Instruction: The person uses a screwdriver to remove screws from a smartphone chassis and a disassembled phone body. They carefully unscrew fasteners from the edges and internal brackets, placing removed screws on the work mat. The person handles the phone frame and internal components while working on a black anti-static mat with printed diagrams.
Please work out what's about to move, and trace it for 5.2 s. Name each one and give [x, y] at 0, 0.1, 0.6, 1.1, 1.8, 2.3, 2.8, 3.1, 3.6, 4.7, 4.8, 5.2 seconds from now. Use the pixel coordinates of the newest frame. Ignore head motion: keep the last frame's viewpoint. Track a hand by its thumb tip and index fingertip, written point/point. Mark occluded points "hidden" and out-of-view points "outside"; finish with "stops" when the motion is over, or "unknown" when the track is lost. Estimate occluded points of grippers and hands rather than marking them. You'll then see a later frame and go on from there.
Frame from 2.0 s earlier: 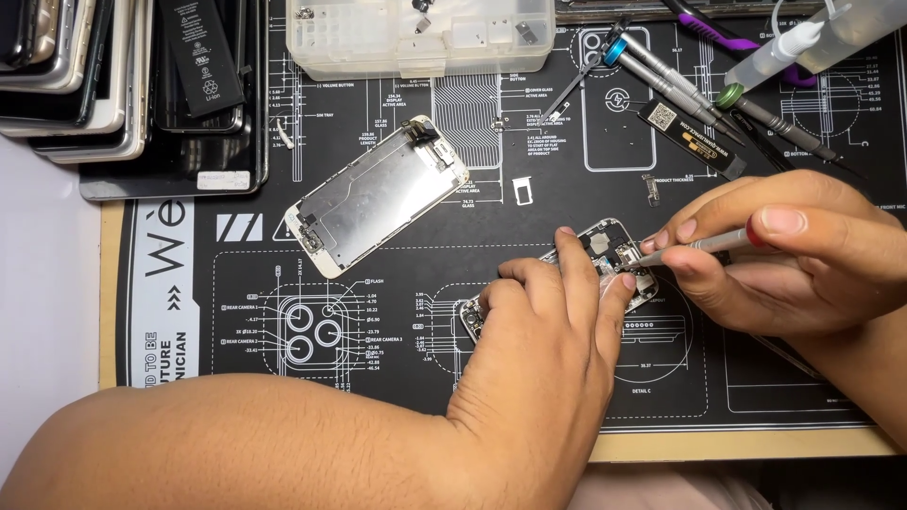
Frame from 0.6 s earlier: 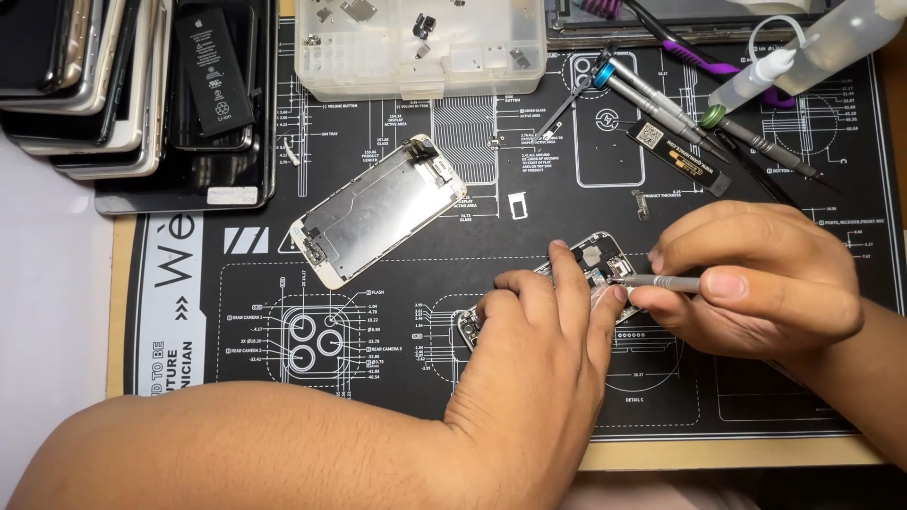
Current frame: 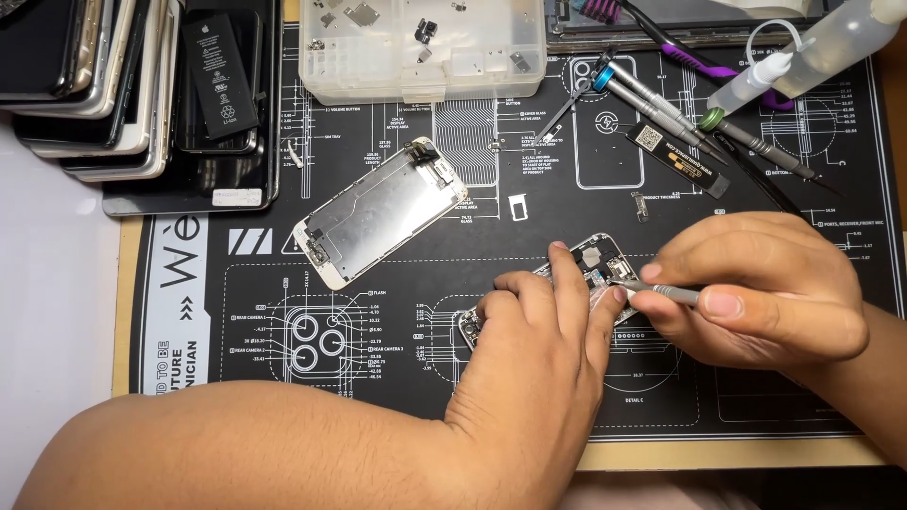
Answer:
silver screwdriver with red cap: [686, 296] [684, 290] [685, 288] [680, 289] [725, 278] [705, 273] [698, 280] [699, 270] [696, 281] [701, 282] [700, 283] [696, 287]
right hand: [641, 299]/[706, 293] [634, 297]/[713, 283] [663, 290]/[710, 286] [669, 300]/[701, 279] [720, 282]/[791, 275] [694, 277]/[756, 255] [665, 284]/[747, 273] [682, 279]/[743, 256] [677, 288]/[739, 276] [672, 280]/[656, 267] [678, 285]/[650, 270] [664, 282]/[646, 275]

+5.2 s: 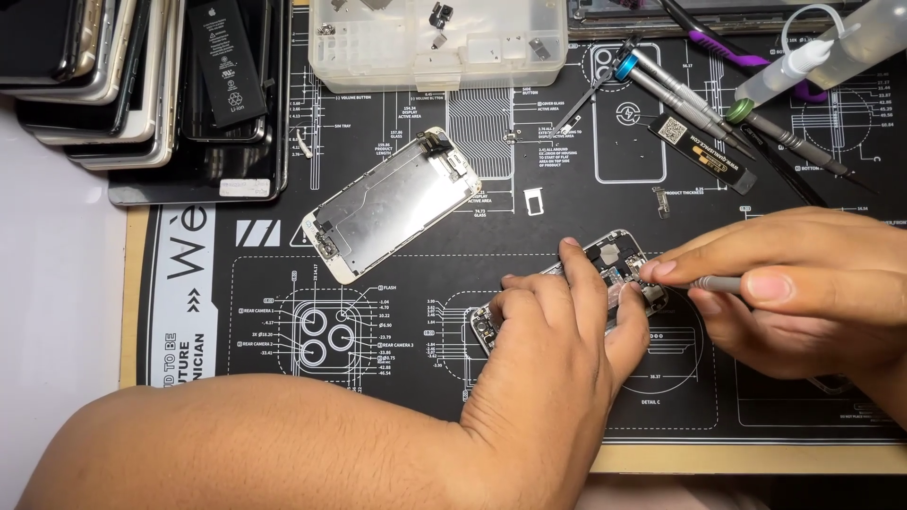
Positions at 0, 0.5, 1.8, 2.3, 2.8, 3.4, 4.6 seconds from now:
silver screwdriver with red cap: [720, 285] [720, 275] [775, 237] [778, 222] [783, 215] [791, 215] [830, 218]
white phone display with metal backplate: [391, 204] [391, 204] [391, 204] [391, 204] [391, 204] [391, 204] [430, 193]
left hand: [601, 372]/[632, 288] [606, 373]/[632, 287] [600, 377]/[642, 271] [594, 356]/[617, 266] [602, 384]/[647, 282] [594, 374]/[620, 288] [412, 223]/[375, 180]
right hand: [686, 279]/[667, 271] [678, 278]/[676, 265] [755, 247]/[865, 189] [747, 235]/[906, 180] [749, 225]/[888, 166] [753, 226]/[901, 166] [779, 225]/outside

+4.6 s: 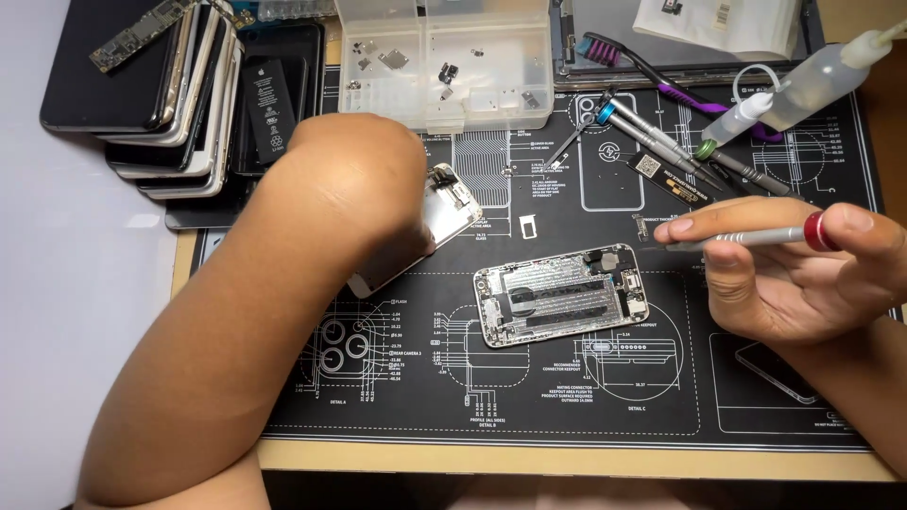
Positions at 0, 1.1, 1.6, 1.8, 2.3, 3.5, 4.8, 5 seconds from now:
silver screwdriver with red cap: [751, 238] [879, 207] [812, 196] [726, 177] [709, 183] [700, 183] [691, 184] [687, 184]
white phone display with metal backplate: [435, 221] [638, 131] [568, 49] [514, 22] [554, 57] [567, 71] stops
left hand: [419, 245]/[388, 210] [641, 142]/[627, 115] [583, 124]/[552, 43] [545, 86]/[506, 13] [567, 121]/[554, 45] [590, 135]/[565, 63] [584, 139]/[565, 53] [583, 140]/[563, 56]
right hand: [721, 245]/[829, 219] [842, 201]/outside [806, 189]/[848, 186] [725, 183]/[752, 169] [686, 172]/[691, 161] [679, 171]/[680, 163] [663, 190]/[676, 161] [678, 175]/[671, 155]

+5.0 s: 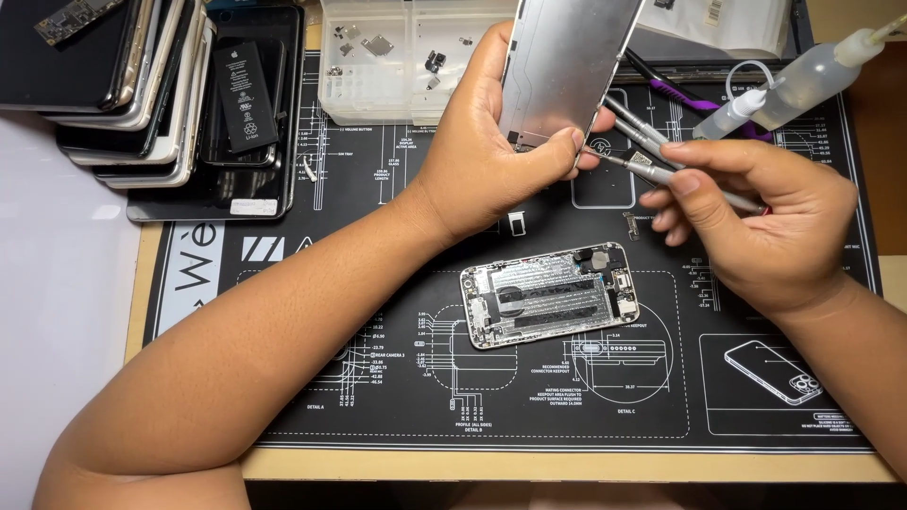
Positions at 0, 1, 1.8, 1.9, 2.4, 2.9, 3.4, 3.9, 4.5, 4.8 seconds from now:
silver screwdriver with red cap: [685, 181] [676, 178] [670, 180] [663, 188] [653, 212] [589, 208] hidden hidden [679, 188] [669, 192]
white phone display with metal backplate: [563, 64] [551, 63] [490, 37] [479, 35] [483, 42] [487, 45] [491, 45] [496, 46] [556, 106] [568, 116]
left hand: [580, 133]/[561, 42] [571, 120]/[548, 36] [530, 68]/[484, 13] [517, 60]/[474, 12] [524, 66]/[477, 14] [526, 67]/[479, 18] [527, 71]/[484, 19] [537, 53]/[498, 17] [584, 123]/[565, 45] [592, 134]/[579, 60]
right hand: [675, 172]/[668, 151] [667, 176]/[664, 150] [654, 178]/[659, 167] [644, 189]/[647, 176] [634, 205]/[636, 203] [638, 229]/[603, 203] [621, 257]/[578, 197] [635, 270]/[589, 203] [693, 195]/[684, 156] [683, 191]/[671, 165]

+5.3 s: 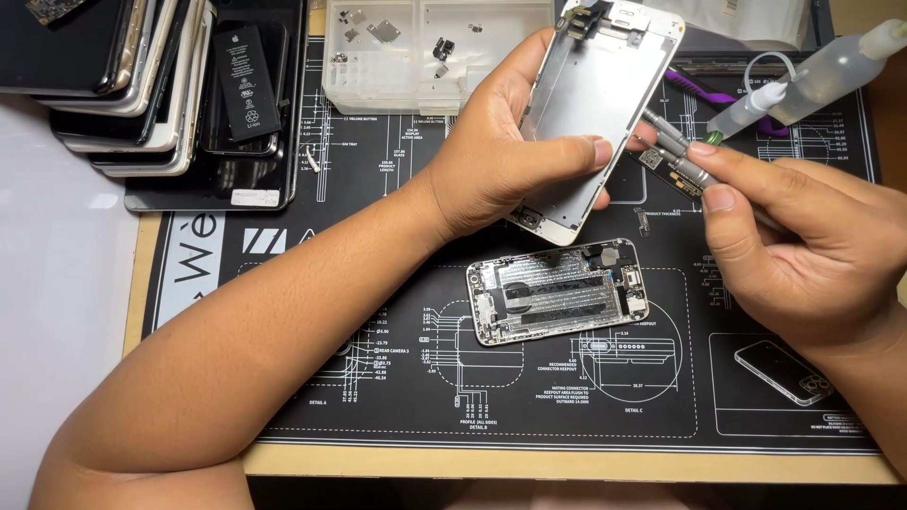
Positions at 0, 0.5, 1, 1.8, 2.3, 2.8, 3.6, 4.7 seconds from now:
silver screwdriver with red cap: [703, 178] [700, 178] [716, 189] [709, 183] [695, 174] [713, 179] [708, 178] [617, 208]
white phone display with metal backplate: [591, 116] [592, 116] [597, 111] [590, 107] [589, 106] [588, 104] [587, 104] [483, 45]
left hand: [617, 154]/[610, 56] [614, 151]/[605, 58] [606, 155]/[614, 55] [598, 149]/[604, 51] [598, 145]/[601, 48] [597, 144]/[601, 43] [592, 141]/[596, 44] [529, 38]/outside
right hand: [721, 178]/[709, 144] [718, 176]/[704, 147] [697, 182]/[700, 153] [673, 198]/[692, 149] [700, 167]/[690, 151] [683, 178]/[701, 142] [688, 175]/[702, 146] [650, 222]/[628, 203]

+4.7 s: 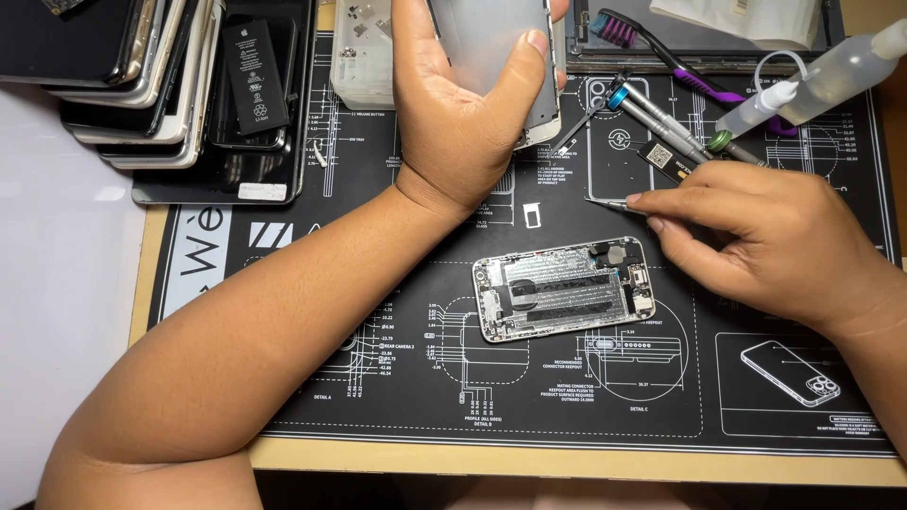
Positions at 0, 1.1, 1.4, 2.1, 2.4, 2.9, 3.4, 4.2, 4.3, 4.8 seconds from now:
silver screwdriver with red cap: [624, 205] hidden hidden [826, 179] [855, 213] [836, 208] [702, 165] [686, 182] stops
white phone display with metal backplate: [493, 40] [503, 43] [508, 49] [646, 102] [718, 104] [707, 71] [590, 43] [607, 52] stops
left hand: [539, 33]/outside [548, 39]/outside [517, 23]/outside [643, 113]/[594, 40] [664, 153]/[633, 53] [641, 139]/[644, 100] [608, 106]/[593, 28] [615, 117]/[601, 34] stops
right hand: [657, 220]/[635, 201] [653, 263]/[602, 195] [652, 264]/[604, 196] [699, 190]/[792, 189] [797, 160]/[866, 168] [898, 152]/[797, 164] [704, 172]/[710, 148] [700, 183]/[689, 160] stops

